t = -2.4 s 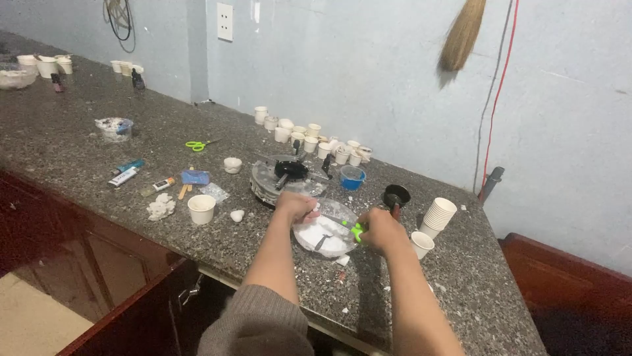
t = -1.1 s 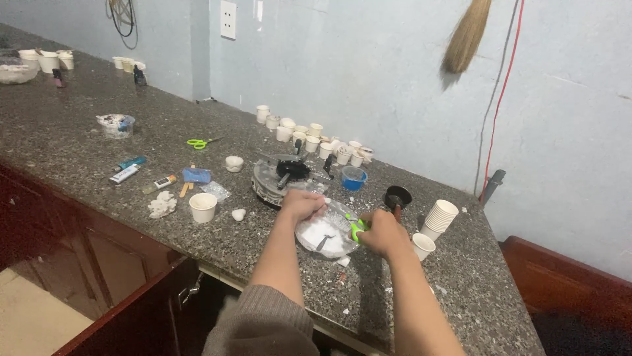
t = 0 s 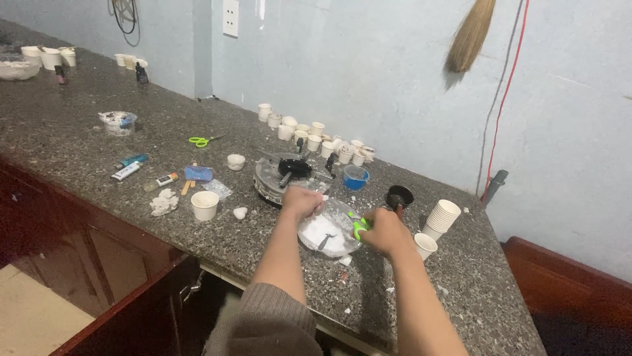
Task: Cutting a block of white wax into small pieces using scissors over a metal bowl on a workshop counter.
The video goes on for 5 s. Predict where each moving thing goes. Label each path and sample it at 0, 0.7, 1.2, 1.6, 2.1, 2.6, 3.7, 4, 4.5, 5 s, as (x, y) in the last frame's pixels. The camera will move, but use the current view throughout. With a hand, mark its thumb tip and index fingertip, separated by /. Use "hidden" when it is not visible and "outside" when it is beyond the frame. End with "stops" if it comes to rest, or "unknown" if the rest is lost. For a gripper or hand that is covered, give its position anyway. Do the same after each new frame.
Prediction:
green-handled scissors: (354, 221) (355, 220) (352, 220) (353, 218) (355, 218) (353, 219) (377, 198) (392, 195) (394, 199) (367, 196)
small white wax piece: (325, 198) (328, 199) (326, 200) (327, 199) (327, 199) (328, 199) (289, 137) (240, 151) (260, 157) (330, 175)
left hand: (321, 201)/(322, 203) (328, 202)/(327, 201) (323, 205)/(326, 206) (325, 204)/(328, 207) (325, 204)/(326, 204) (331, 202)/(330, 199) (295, 142)/(289, 139) (239, 151)/(243, 154) (259, 157)/(262, 161) (332, 177)/(335, 177)
right hand: (357, 236)/(362, 223) (361, 236)/(362, 224) (356, 236)/(360, 223) (358, 236)/(361, 224) (359, 234)/(364, 223) (355, 236)/(357, 223) (375, 214)/(379, 204) (390, 210)/(394, 203) (390, 216)/(393, 210) (362, 204)/(363, 204)

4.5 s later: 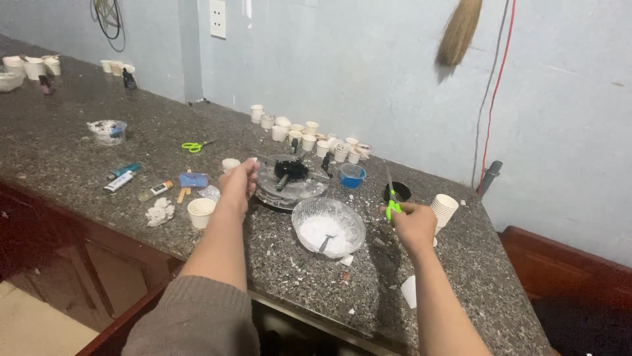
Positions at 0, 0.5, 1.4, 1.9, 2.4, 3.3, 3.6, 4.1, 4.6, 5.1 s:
green-handled scissors: (392, 198) (365, 196) (291, 159) (250, 131) (161, 86) (345, 151) (353, 154) (357, 167) (381, 157) (379, 180)
small white wax piece: (255, 161) (327, 176) (276, 133) (248, 111) (160, 64) (361, 123) (366, 127) (370, 136) (331, 110) (346, 146)
left hand: (253, 161)/(257, 165) (328, 178)/(331, 177) (288, 142)/(293, 143) (249, 110)/(248, 113) (164, 62)/(163, 67) (360, 119)/(364, 123) (364, 125)/(368, 127) (368, 136)/(372, 135) (330, 111)/(332, 107) (345, 150)/(347, 142)
right hand: (389, 215)/(392, 208) (360, 204)/(361, 204) (152, 211)/(145, 166) (192, 163)/(149, 113) (266, 86)/(261, 87) (361, 168)/(348, 168) (346, 169)/(356, 185) (352, 181)/(361, 189) (365, 154)/(357, 177) (367, 189)/(359, 199)

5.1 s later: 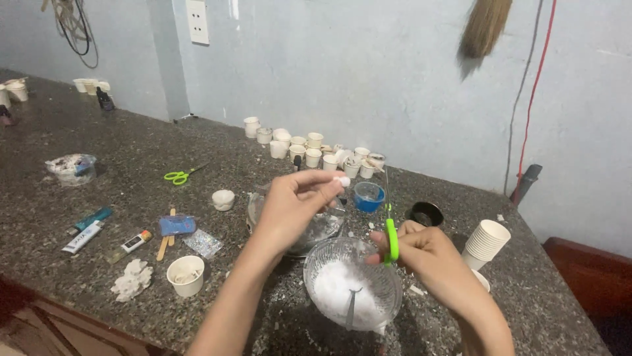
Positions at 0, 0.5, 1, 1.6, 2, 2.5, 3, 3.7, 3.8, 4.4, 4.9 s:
green-handled scissors: (390, 223) (395, 226) (383, 243) (362, 250) stops
small white wax piece: (343, 182) (363, 225) (342, 225) (337, 220) stops
left hand: (341, 190)/(343, 175) (356, 229)/(359, 223) (335, 226)/(341, 232) (337, 226)/(342, 221) (334, 225)/(340, 218) (335, 225)/(338, 219) (336, 226)/(344, 217) (333, 224)/(341, 216) stops
right hand: (375, 237)/(364, 249) (379, 241)/(382, 241) (377, 257)/(377, 255) (369, 270)/(367, 261) (364, 269)/(366, 266) (370, 269)/(368, 260) (372, 267)/(368, 260) (368, 271)/(368, 262) (368, 271)/(367, 263) (368, 272)/(367, 265) (372, 272)/(371, 272)

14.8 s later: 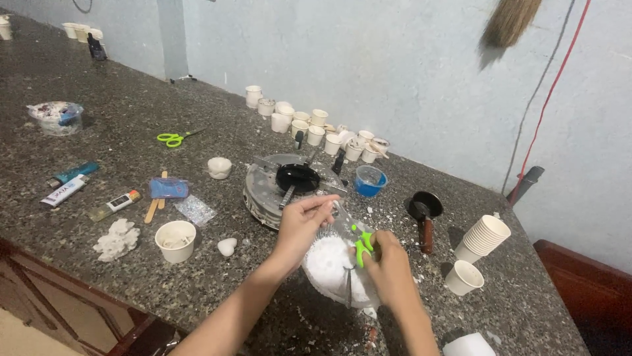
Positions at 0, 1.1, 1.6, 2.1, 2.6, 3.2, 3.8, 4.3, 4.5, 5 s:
green-handled scissors: (358, 236) (358, 238) (357, 238) (358, 237) (356, 237) (356, 237) (356, 237) (358, 237) (358, 237) (374, 229)
right hand: (365, 255)/(369, 256) (366, 255)/(370, 258) (362, 255)/(366, 255) (366, 254)/(369, 258) (360, 253)/(369, 258) (355, 250)/(366, 258) (355, 252)/(367, 258) (361, 252)/(366, 257) (364, 254)/(366, 248) (369, 247)/(371, 229)

